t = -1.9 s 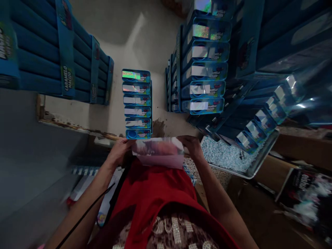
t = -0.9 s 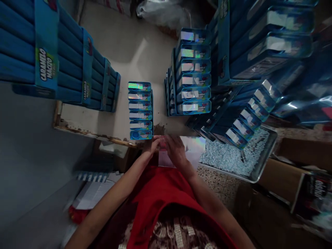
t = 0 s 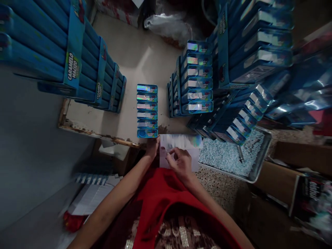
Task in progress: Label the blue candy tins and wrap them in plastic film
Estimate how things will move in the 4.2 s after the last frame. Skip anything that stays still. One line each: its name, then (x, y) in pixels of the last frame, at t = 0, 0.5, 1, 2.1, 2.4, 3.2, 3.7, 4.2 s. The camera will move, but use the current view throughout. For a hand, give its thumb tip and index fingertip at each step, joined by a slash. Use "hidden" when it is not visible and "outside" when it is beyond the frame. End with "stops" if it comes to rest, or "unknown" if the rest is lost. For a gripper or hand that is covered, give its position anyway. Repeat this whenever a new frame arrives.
six-pack of blue candy tins: (147, 111) (147, 111) (147, 111) (145, 114) (135, 116) (228, 64) (227, 66) (225, 63)
holographic label strip: (170, 150) (157, 153) (144, 135) (145, 135) (135, 137) (226, 100) (221, 103) (220, 106)
holographic label strip: hidden hidden (144, 150) (156, 137) (146, 141) (215, 182) (167, 135) (145, 122)
right hand: (167, 152)/(169, 156) (157, 154)/(163, 157) (146, 133)/(149, 137) (153, 119)/(153, 126) (139, 122)/(143, 121) (223, 159)/(203, 148) (179, 145)/(178, 126) (151, 126)/(154, 112)

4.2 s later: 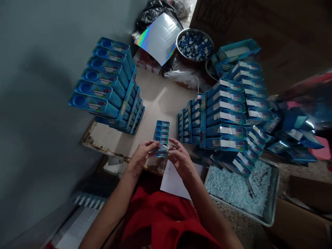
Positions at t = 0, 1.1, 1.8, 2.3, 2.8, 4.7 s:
holographic sticker sheet with white backing: (179, 178) (179, 178) (179, 178) (182, 175) (186, 177) (188, 178)
holographic label strip: (163, 147) (161, 123) stops
left hand: (159, 143)/(159, 145) (157, 122)/(155, 124) (151, 131)/(148, 130) (180, 153)/(181, 149) (178, 156)/(179, 154) unknown
right hand: (170, 152)/(171, 140) (165, 122)/(169, 117) (170, 135)/(170, 127) (185, 170)/(185, 162) (184, 160)/(183, 154) (187, 162)/(186, 163)

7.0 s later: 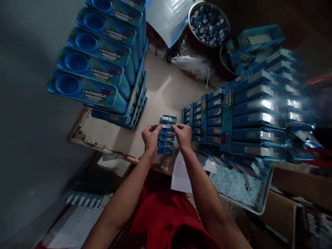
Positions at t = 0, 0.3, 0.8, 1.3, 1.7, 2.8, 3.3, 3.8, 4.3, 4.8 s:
holographic sticker sheet with white backing: (189, 172) (189, 172) (189, 172) (189, 172) (189, 172) (189, 172) (189, 172) (186, 174) (183, 177) (190, 171)
holographic label strip: hidden hidden hidden (175, 136) (170, 136) (164, 131) stops
right hand: (173, 125)/(172, 127) (171, 123)/(171, 125) (169, 123)/(172, 126) (175, 122)/(179, 129) (172, 122)/(175, 128) (170, 130)/(177, 125) (179, 142)/(181, 138) (202, 167)/(198, 161) (195, 165)/(191, 156) (207, 170)/(205, 171)

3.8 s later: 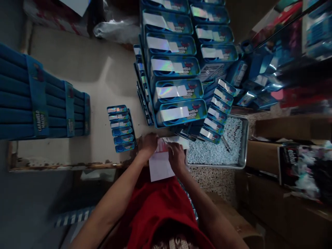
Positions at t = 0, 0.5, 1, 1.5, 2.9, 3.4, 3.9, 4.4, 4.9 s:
holographic label strip: hidden hidden (169, 146) (147, 152) (120, 134) stops
holographic label strip: hidden hidden hidden (154, 173) (130, 144) (120, 146) (116, 143) (119, 141) (120, 140)
left hand: (159, 139)/(158, 140) (158, 138)/(157, 142) (156, 137)/(158, 135) (136, 146)/(145, 151) (115, 131)/(113, 136) (115, 152)/(120, 151) (110, 142)/(111, 144) (114, 140)/(114, 142) (117, 139)/(114, 143)
right hand: (170, 148)/(167, 144) (167, 148)/(161, 141) (169, 152)/(169, 153) (154, 155)/(156, 156) (124, 130)/(133, 132) (117, 128)/(127, 132) (119, 140)/(128, 135) (123, 138)/(129, 135) (125, 137)/(134, 135)

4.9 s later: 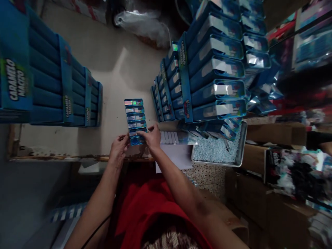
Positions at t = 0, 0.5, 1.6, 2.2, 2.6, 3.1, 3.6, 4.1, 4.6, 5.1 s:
holographic sticker sheet with white backing: (175, 150) (173, 152) (171, 153) (170, 152) (170, 152) (170, 152) (170, 152) (170, 152) (170, 153) (168, 160)
holographic label strip: hidden hidden (181, 141) (175, 147) (144, 146) (133, 142) stops
left hand: (130, 132)/(125, 136) (174, 139)/(175, 136) (171, 135)/(170, 137) (170, 142)/(169, 141) (137, 146)/(137, 147) (125, 141)/(125, 142) (129, 141)/(129, 142) (129, 147)/(128, 147) (176, 137)/(175, 133) (173, 138)/(172, 141)
right hand: (139, 130)/(148, 129) (183, 149)/(182, 147) (184, 149)/(182, 146) (179, 152)/(179, 154) (151, 144)/(153, 145) (141, 140)/(143, 132) (143, 139)/(145, 132) (148, 140)/(148, 138) (189, 147)/(185, 145) (179, 145)/(174, 136)

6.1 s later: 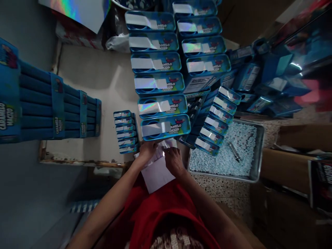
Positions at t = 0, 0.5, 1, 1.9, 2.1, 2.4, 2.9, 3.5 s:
holographic label strip: hidden (169, 152) (110, 176) outside outside outside outside hidden
holographic label strip: hidden hidden (118, 215) hidden hidden hidden outside hidden
left hand: (156, 145)/(157, 146) (155, 144)/(159, 141) (108, 172)/(115, 164) outside outside outside outside outside
right hand: (168, 155)/(162, 150) (170, 159)/(169, 159) (113, 183)/(126, 177) outside outside outside outside unknown

